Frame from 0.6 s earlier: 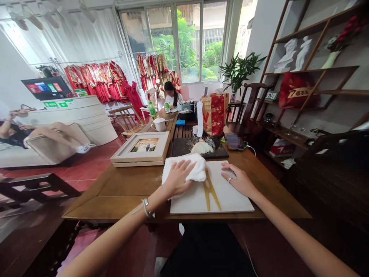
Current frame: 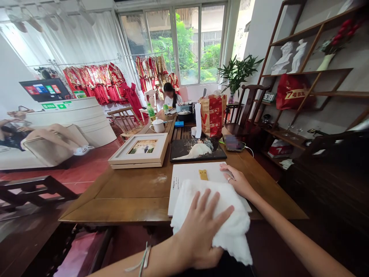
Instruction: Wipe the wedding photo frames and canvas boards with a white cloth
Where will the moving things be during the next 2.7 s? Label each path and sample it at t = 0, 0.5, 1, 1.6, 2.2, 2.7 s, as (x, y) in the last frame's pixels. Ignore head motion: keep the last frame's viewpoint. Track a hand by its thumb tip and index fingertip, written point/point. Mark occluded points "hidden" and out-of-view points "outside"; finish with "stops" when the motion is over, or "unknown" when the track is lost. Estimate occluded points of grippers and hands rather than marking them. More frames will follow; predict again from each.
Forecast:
white cloth: (212, 215) (208, 168) (219, 222) (185, 172) (161, 212) (129, 194)
left hand: (224, 248)/(234, 206) (224, 177)/(218, 161) (240, 268)/(238, 213) (195, 183)/(198, 168) (163, 236)/(174, 203) (155, 214)/(163, 190)
right hand: (226, 175)/(220, 171) (230, 175)/(225, 165) (228, 172)/(224, 165) (224, 173)/(219, 165) (224, 173)/(219, 165) (214, 196)/(208, 178)

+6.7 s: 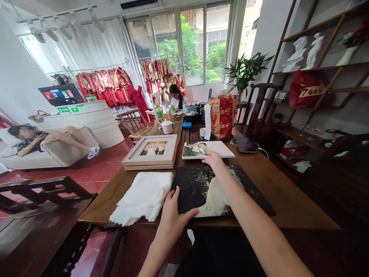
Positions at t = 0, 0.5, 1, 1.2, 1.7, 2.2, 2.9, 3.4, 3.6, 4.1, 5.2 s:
white cloth: (144, 196) (144, 196) (144, 196) (144, 196) (144, 196) (175, 173) (191, 182) (193, 162) (193, 167) (191, 166) (197, 170)
dark wedding photo board: (218, 190) (223, 191) (226, 190) stops
left hand: (195, 209)/(179, 186) (195, 218)/(184, 190) (193, 216)/(184, 191) (193, 215)/(185, 191) (143, 215)/(149, 187) (167, 193)/(171, 178) (189, 198)/(199, 174) (195, 174)/(202, 156) (193, 178)/(202, 160) (190, 178)/(199, 160) (200, 185)/(207, 166)

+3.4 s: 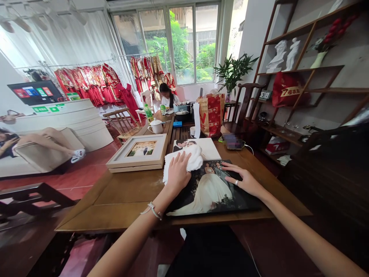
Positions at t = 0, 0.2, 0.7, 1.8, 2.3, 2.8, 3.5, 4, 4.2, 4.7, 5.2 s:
white cloth: (182, 162) (181, 166) (180, 166) (186, 170) (186, 206) (186, 166) (191, 174) (191, 206) (198, 188) (203, 192) (181, 174)
left hand: (184, 174)/(190, 156) (183, 178)/(191, 159) (180, 178)/(188, 159) (189, 184)/(196, 164) (182, 230)/(200, 194) (189, 178)/(196, 161) (196, 190)/(202, 168) (188, 232)/(204, 193) (201, 210)/(209, 179) (209, 215)/(215, 182) (186, 192)/(193, 168)

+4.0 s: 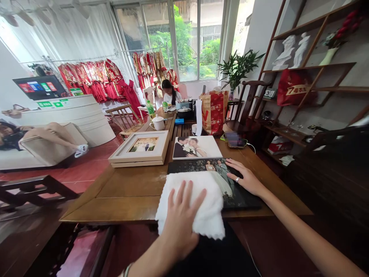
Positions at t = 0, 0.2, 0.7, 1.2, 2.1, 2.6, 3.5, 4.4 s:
white cloth: (191, 202) (198, 184) (203, 189) (182, 170) (200, 167) (213, 180) (209, 196) (206, 181)
left hand: (187, 226)/(204, 189) (200, 206)/(210, 176) (209, 211)/(216, 179) (187, 188)/(194, 165) (207, 182)/(213, 161) (222, 200)/(226, 173) (222, 219)/(223, 185) (219, 202)/(219, 174)

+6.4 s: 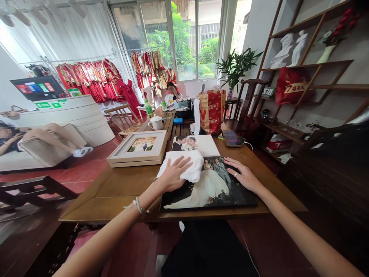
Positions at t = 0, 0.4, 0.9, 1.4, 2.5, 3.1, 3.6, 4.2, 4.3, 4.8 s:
white cloth: (180, 166) (186, 199) (178, 173) (181, 191) (192, 167) (195, 172) (216, 192) (196, 168) (207, 177) (209, 167)
left hand: (183, 180)/(194, 164) (178, 220)/(203, 191) (180, 189)/(190, 170) (181, 212)/(194, 184) (199, 181)/(204, 162) (203, 190)/(207, 168) (226, 216)/(230, 184) (205, 183)/(205, 163) (217, 196)/(218, 170) (218, 183)/(221, 163)

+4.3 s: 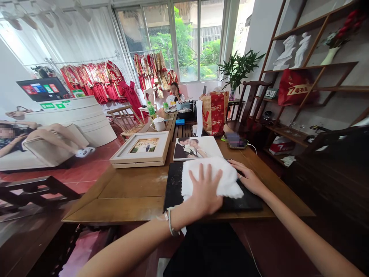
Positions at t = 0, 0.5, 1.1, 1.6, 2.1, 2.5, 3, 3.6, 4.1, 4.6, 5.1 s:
white cloth: (210, 178) (213, 169) (229, 208) (214, 166) (233, 208) (208, 171) (217, 186) (222, 209) (190, 168) (214, 201) (187, 169)
left hand: (221, 198)/(221, 172) (221, 185)/(224, 165) (242, 234)/(242, 195) (229, 180)/(225, 161) (250, 239)/(245, 196) (221, 187)/(219, 165) (229, 208)/(229, 179) (229, 237)/(237, 196) (195, 184)/(202, 164) (216, 227)/(232, 195) (192, 184)/(199, 164)

